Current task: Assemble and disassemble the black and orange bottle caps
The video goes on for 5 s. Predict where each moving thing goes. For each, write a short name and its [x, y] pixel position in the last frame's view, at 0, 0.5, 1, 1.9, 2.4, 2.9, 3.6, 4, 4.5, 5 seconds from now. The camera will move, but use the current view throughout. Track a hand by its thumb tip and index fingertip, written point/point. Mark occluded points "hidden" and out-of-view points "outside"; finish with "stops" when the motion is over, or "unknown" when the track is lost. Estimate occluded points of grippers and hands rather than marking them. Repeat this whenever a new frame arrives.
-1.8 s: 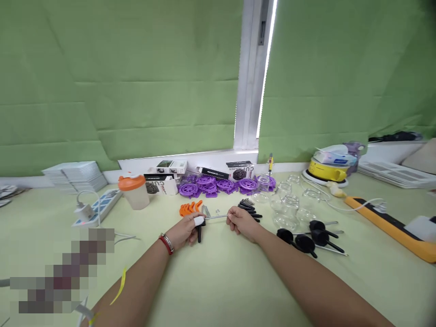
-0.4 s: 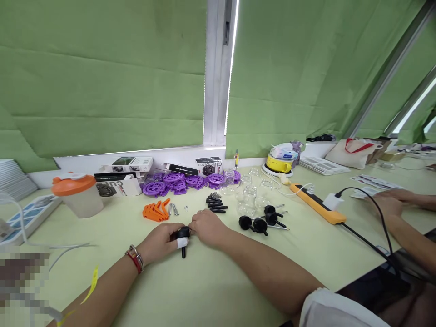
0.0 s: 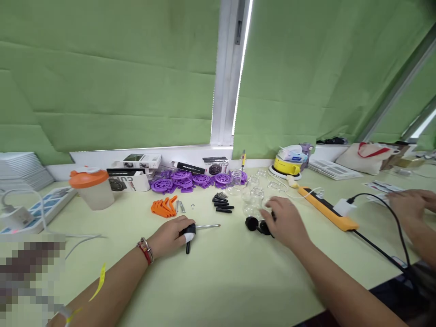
black cap with metal rod: [189, 231] [130, 208] [139, 209] [130, 208] stops
black cap with metal rod: [252, 223] [252, 223] [252, 223] [242, 227] hidden hidden hidden [197, 262] [127, 203] [128, 213]
black cap with metal rod: [264, 228] [265, 228] [264, 229] [253, 237] [272, 240] [272, 240] [241, 260] hidden hidden hidden
black cap with metal rod: [278, 221] [278, 221] [278, 221] [278, 221] [276, 221] [277, 219] [247, 250] [214, 256] stops
left hand: [191, 235]/[196, 229] [134, 205]/[129, 210] [146, 206]/[138, 207] [229, 246]/[239, 229] [259, 268]/[261, 228] [257, 260]/[263, 230] [250, 270]/[243, 247] [206, 275]/[204, 258] [133, 206]/[131, 198] [131, 210]/[131, 208]
right hand: [262, 210]/[265, 209] [261, 233]/[263, 236] [259, 234]/[263, 244] [249, 237]/[252, 233] [279, 222]/[278, 224] [275, 224]/[276, 209] [243, 249]/[237, 245] [208, 267]/[205, 248] [210, 273]/[204, 252] [211, 273]/[202, 253]

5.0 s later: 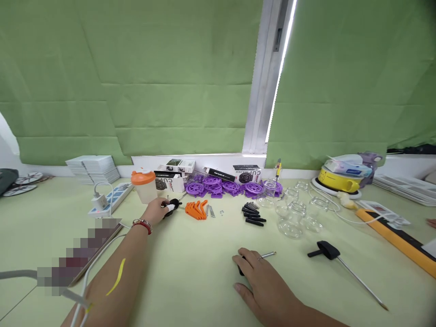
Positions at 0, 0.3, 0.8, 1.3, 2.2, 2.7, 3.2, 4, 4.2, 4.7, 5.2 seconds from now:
black cap with metal rod: [242, 268] [242, 269] [232, 294] hidden hidden hidden [155, 207] stops
black cap with metal rod: [328, 250] [328, 250] [328, 250] [328, 250] [318, 262] [258, 249] [210, 228] [158, 206] [156, 207] [152, 208] [150, 214]
left hand: [170, 206]/[170, 205] [172, 207]/[169, 201] [241, 248]/[243, 238] [194, 209]/[197, 207] unknown
right hand: [240, 285]/[231, 261] [242, 284]/[231, 262] [240, 309]/[218, 305] [263, 277]/[247, 259] [339, 278]/[334, 271] [281, 260]/[273, 259] [236, 236]/[228, 233] [229, 262]/[223, 255] [229, 262]/[223, 256] [229, 260]/[223, 251] [247, 211]/[249, 202]

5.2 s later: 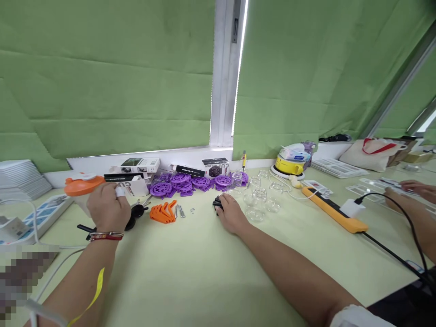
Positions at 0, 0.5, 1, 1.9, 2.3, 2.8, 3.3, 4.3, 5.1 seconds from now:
bunch of black plastic levers: [218, 204] [215, 202] [210, 213] [188, 251] [198, 255] [196, 256] [196, 257] [196, 253] [196, 253]
black plastic lever: hidden hidden hidden hidden [195, 244] [192, 245] [192, 245] [196, 243] [188, 232]
left hand: [121, 190]/[121, 185] [147, 200]/[149, 192] [152, 202]/[156, 195] [174, 220]/[179, 222] [178, 230]/[180, 228] [188, 251]/[190, 246] [187, 252]/[190, 248] [186, 250]/[190, 250] [192, 238]/[195, 229]
right hand: [217, 206]/[219, 197] [211, 203]/[215, 194] [207, 215]/[209, 206] [179, 259]/[184, 231] [205, 230]/[201, 225] [205, 259]/[202, 264] [205, 260]/[204, 271] [209, 257]/[205, 260] [193, 239]/[192, 238]

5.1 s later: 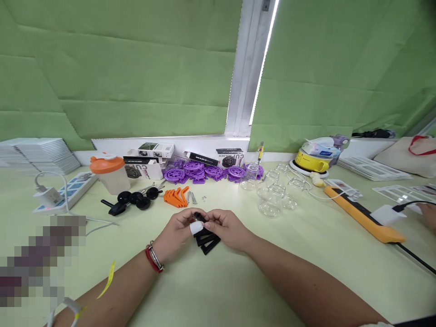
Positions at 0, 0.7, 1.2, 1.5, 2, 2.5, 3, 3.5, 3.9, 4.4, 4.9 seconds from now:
black plastic lever: [200, 218] [189, 215] [192, 216] stops
left hand: [204, 224]/[207, 216] [193, 216]/[190, 209] [194, 221]/[195, 214] [194, 222]/[196, 214] [196, 221]/[200, 213] [196, 221]/[199, 215] [196, 221]/[199, 213] [198, 221]/[201, 212] [197, 221]/[202, 210] [197, 221]/[203, 212] [196, 220]/[201, 208]
right hand: [205, 225]/[203, 225] [209, 222]/[202, 225] [211, 222]/[203, 226] [211, 222]/[205, 227] [201, 208]/[197, 209] [205, 204]/[201, 205] [214, 213]/[209, 211] [204, 205]/[201, 199] [201, 205]/[200, 198] [200, 208]/[199, 204] [200, 214]/[195, 214]

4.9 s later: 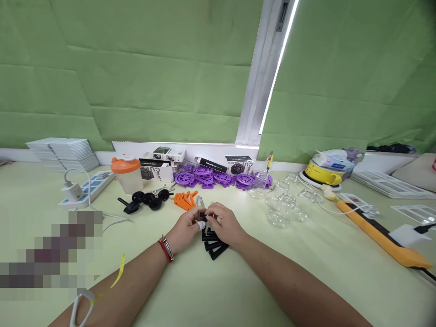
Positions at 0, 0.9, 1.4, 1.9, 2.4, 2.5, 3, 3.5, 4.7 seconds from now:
black plastic lever: [203, 218] [192, 232] [191, 232] hidden hidden hidden hidden hidden hidden
black plastic lever: [219, 252] [219, 252] [219, 258] [208, 222] [202, 244] [200, 246] [200, 243] [200, 242] [202, 238]
left hand: [206, 223]/[210, 212] [190, 223]/[194, 224] [191, 223]/[194, 224] [212, 227]/[215, 218] [210, 242]/[205, 242] [208, 245]/[205, 245] stops
right hand: [210, 218]/[205, 218] [218, 230]/[216, 231] [225, 264]/[220, 262] [210, 226]/[210, 227] [215, 226]/[212, 227] [215, 228]/[211, 230] [216, 227]/[212, 230] [214, 228]/[208, 229] [208, 232]/[202, 234]

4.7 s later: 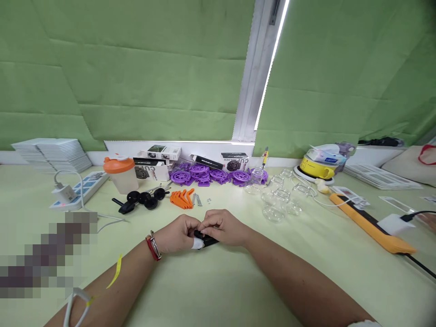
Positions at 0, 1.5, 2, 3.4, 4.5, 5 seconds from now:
black plastic lever: [198, 235] [196, 235] [197, 235] [197, 235] [199, 239] [172, 230]
left hand: [205, 245]/[202, 241] [204, 247]/[204, 244] [203, 246]/[204, 243] [204, 246]/[200, 246] [205, 245]/[204, 244] [182, 219]/[176, 221]
right hand: [204, 229]/[198, 232] [221, 217]/[216, 218] [223, 216]/[214, 216] [203, 232]/[199, 222] [204, 239]/[195, 240] [220, 215]/[216, 215]

